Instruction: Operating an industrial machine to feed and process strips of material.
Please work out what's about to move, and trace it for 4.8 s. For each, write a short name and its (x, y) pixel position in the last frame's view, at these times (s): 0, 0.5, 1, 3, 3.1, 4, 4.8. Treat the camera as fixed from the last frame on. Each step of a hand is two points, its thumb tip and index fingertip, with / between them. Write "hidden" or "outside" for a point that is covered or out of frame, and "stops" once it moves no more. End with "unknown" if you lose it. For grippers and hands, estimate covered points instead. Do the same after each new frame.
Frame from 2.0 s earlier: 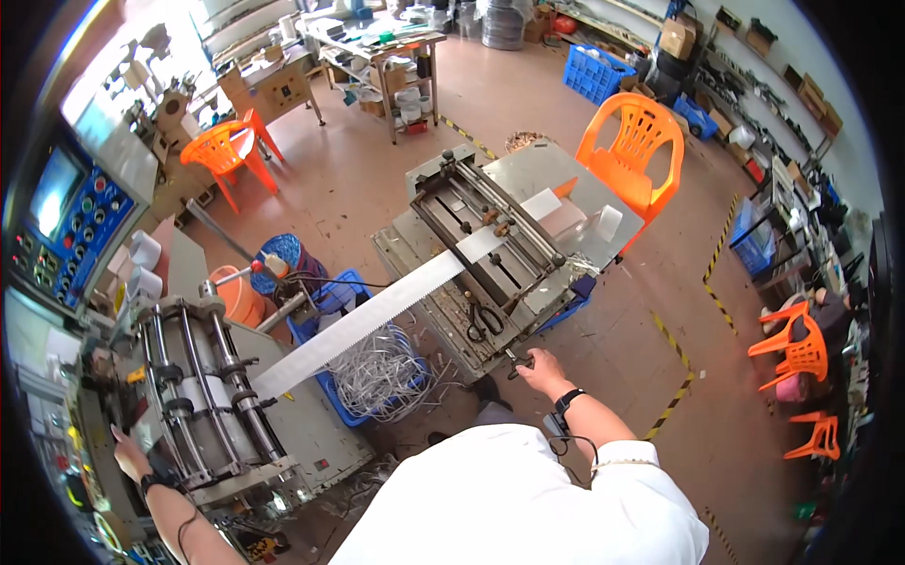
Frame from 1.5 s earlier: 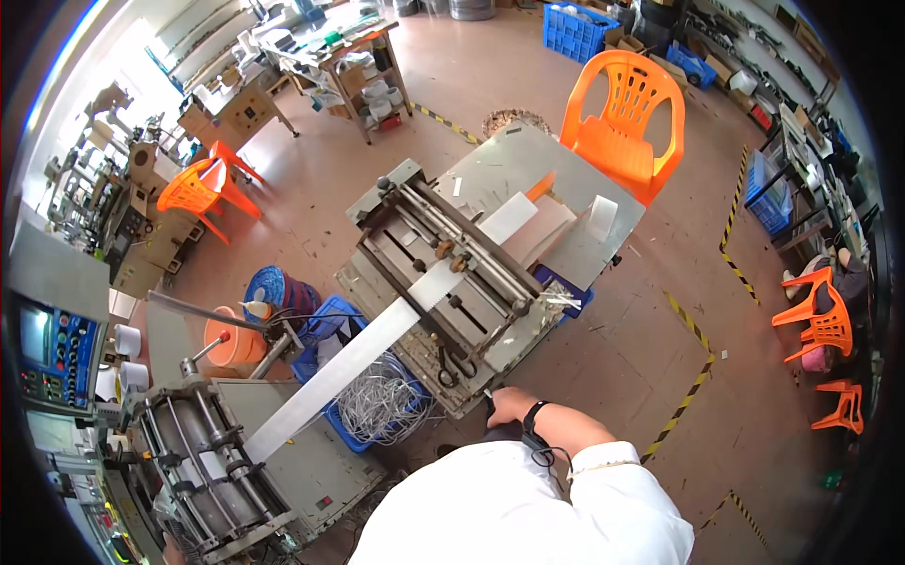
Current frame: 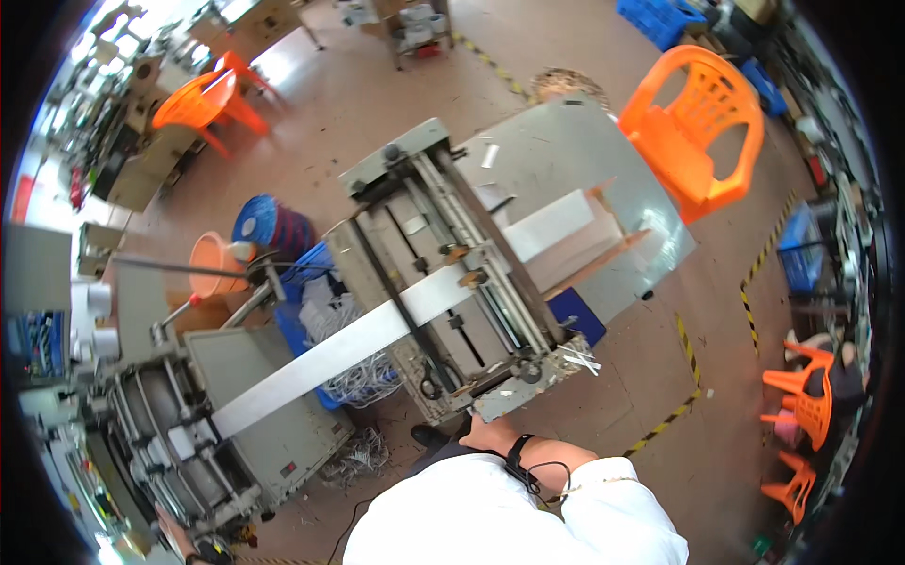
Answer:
black handwheel: (471, 418) (466, 422) (495, 409) hidden hidden hidden (482, 433)
bunch of translucent trim scraps: hidden (147, 471) (153, 453) (264, 561) outside hidden hidden
left hand: (160, 504)/(158, 493) (161, 494)/(155, 503) (145, 442)/(142, 435) outside/(239, 564) outside/(236, 564) (158, 472)/(155, 463) (132, 447)/(147, 460)
right hand: (463, 439)/(480, 419) (483, 426)/(496, 405) (490, 417)/(503, 397) (370, 388)/(372, 370) (373, 389)/(375, 371) (469, 410)/(477, 401) (467, 378)/(486, 382)

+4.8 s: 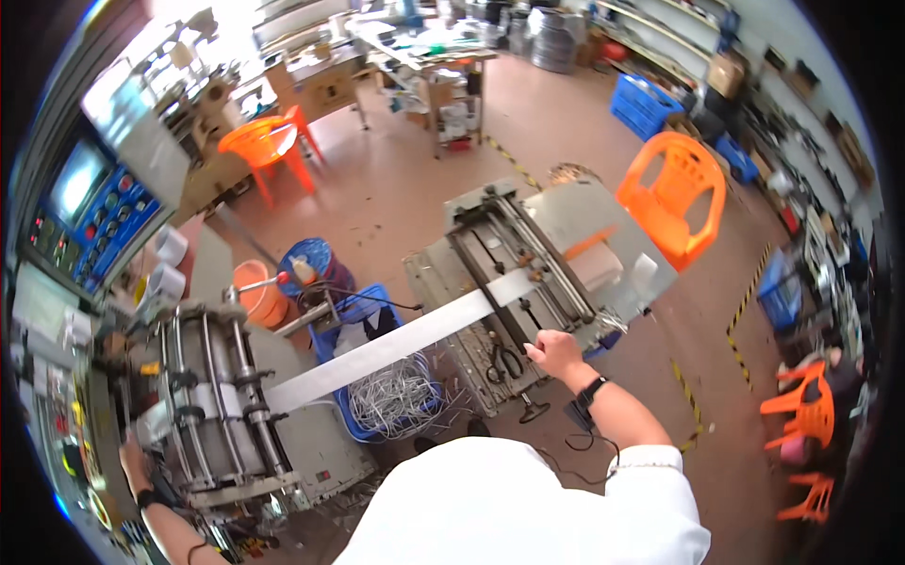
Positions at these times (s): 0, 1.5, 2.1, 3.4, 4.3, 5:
left hand: (127, 427)/(140, 450) (141, 408)/(135, 417) (148, 414)/(148, 425) (147, 448)/(144, 448) (128, 428)/(131, 431) (124, 424)/(120, 416)
right hand: (527, 347)/(541, 351) (530, 336)/(542, 341) (531, 335)/(543, 339) (536, 329)/(549, 333) (528, 336)/(539, 341) (529, 335)/(540, 341)

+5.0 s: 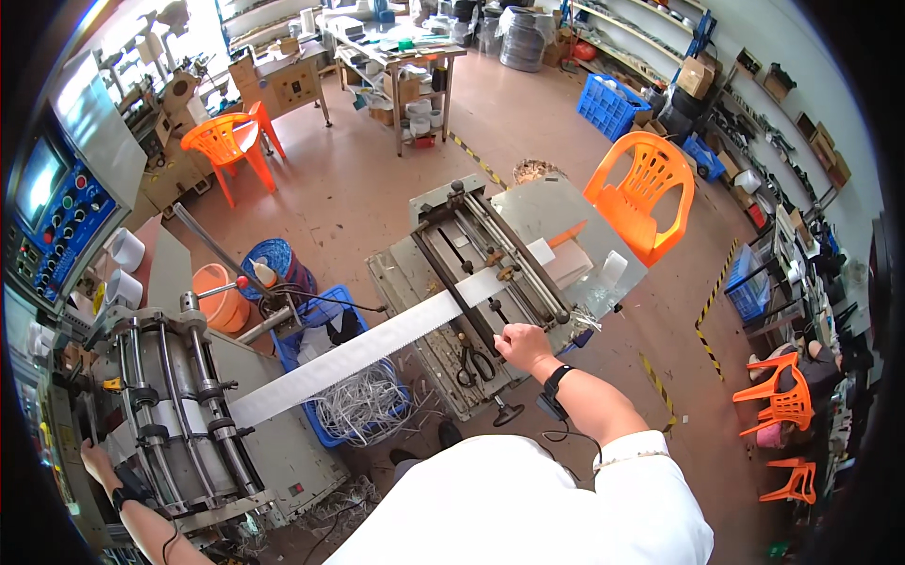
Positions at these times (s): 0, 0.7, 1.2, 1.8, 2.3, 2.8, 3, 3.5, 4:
wad of translucent trim scraps: hidden hidden hidden (120, 484) (141, 510) (177, 551) (178, 564) hidden hidden
left hand: (90, 444)/(86, 436) (114, 439)/(111, 434) (121, 453)/(117, 438) (102, 464)/(100, 458) (140, 515)/(125, 505) (181, 550)/(163, 553) outside/(164, 556) (206, 559)/(209, 564) (135, 517)/(133, 514)

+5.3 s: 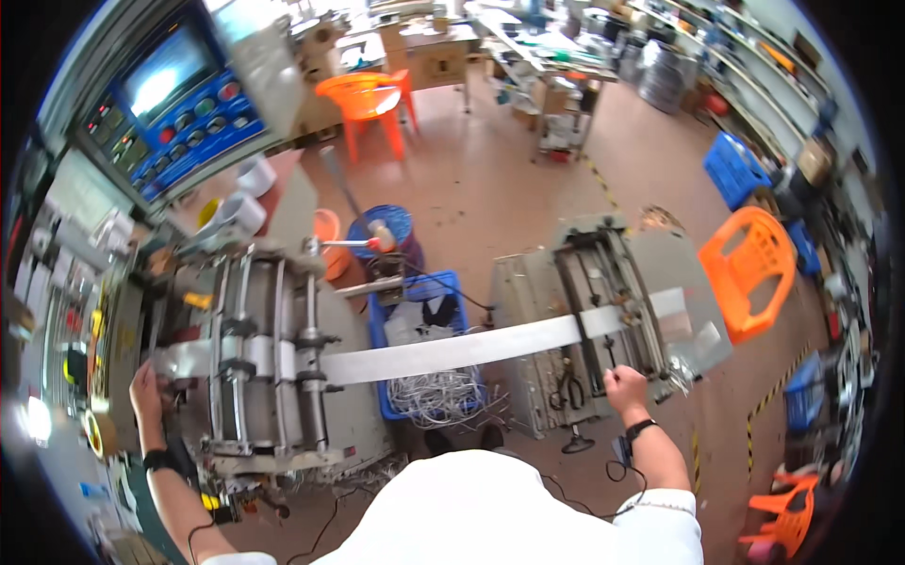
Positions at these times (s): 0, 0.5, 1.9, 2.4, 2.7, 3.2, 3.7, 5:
thin white offcut strip: hidden hidden (440, 380) (446, 442) (471, 401) (450, 404) (375, 397) hidden
left hand: (149, 371)/(148, 363) (161, 334)/(154, 344) (170, 345)/(166, 355) (177, 343)/(169, 345) (181, 344)/(174, 345) (179, 345)/(177, 347) (178, 350)/(176, 344) (159, 358)/(155, 362)
right hand: (608, 370)/(616, 379) (605, 369)/(611, 379) (446, 391)/(444, 385) (463, 450)/(467, 450) (486, 396)/(491, 394) (454, 396)/(458, 380) (371, 410)/(376, 411) (595, 384)/(597, 384)

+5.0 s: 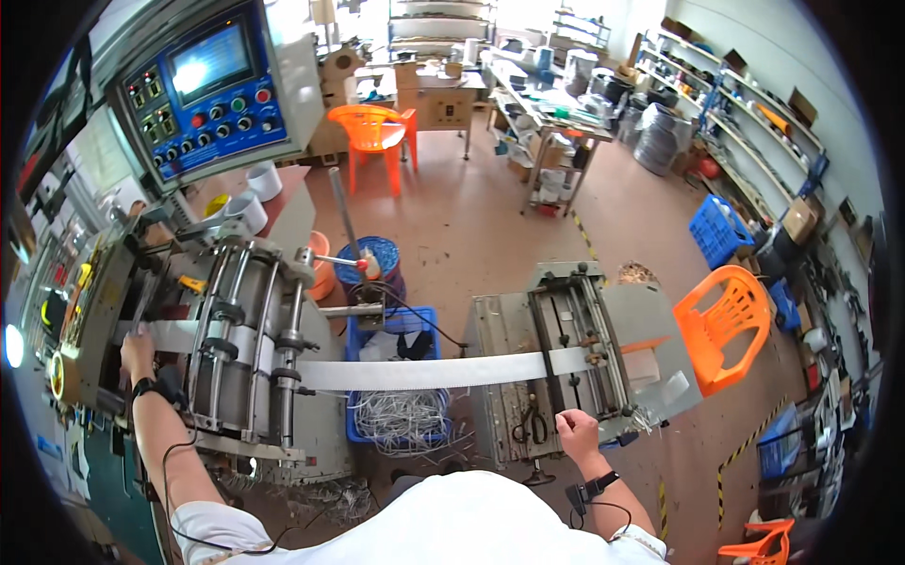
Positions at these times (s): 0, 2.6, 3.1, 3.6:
right hand: (557, 418)/(559, 419) (560, 409)/(565, 417) (563, 407)/(567, 416) (473, 437)/(481, 441)

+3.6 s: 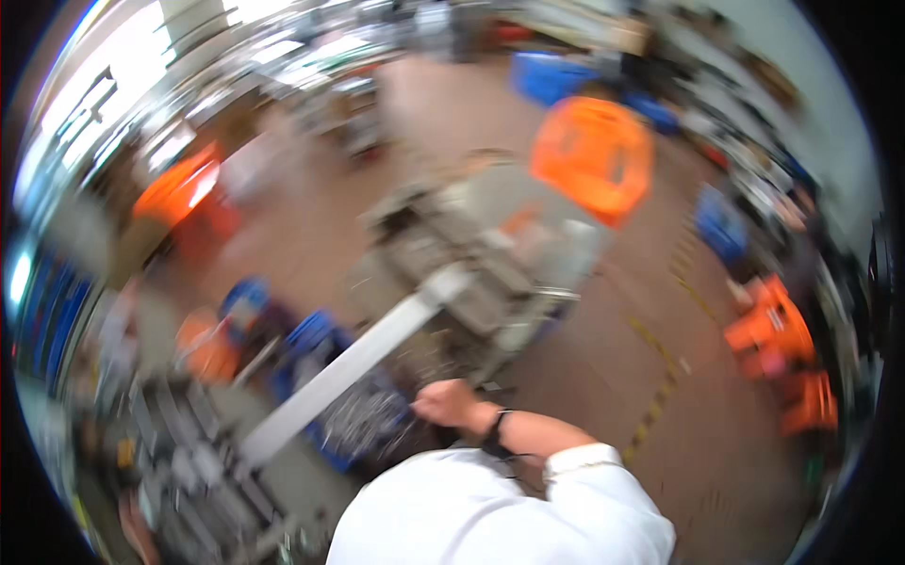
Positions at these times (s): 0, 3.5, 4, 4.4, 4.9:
left hand: (135, 497)/(133, 488) (128, 459)/(124, 448) (138, 503)/(137, 496) (148, 490)/(144, 483) (156, 532)/(157, 535)
right hand: (419, 407)/(430, 404) (473, 335)/(487, 336) (487, 330)/(499, 334) (496, 324)/(508, 329) (491, 320)/(503, 325)

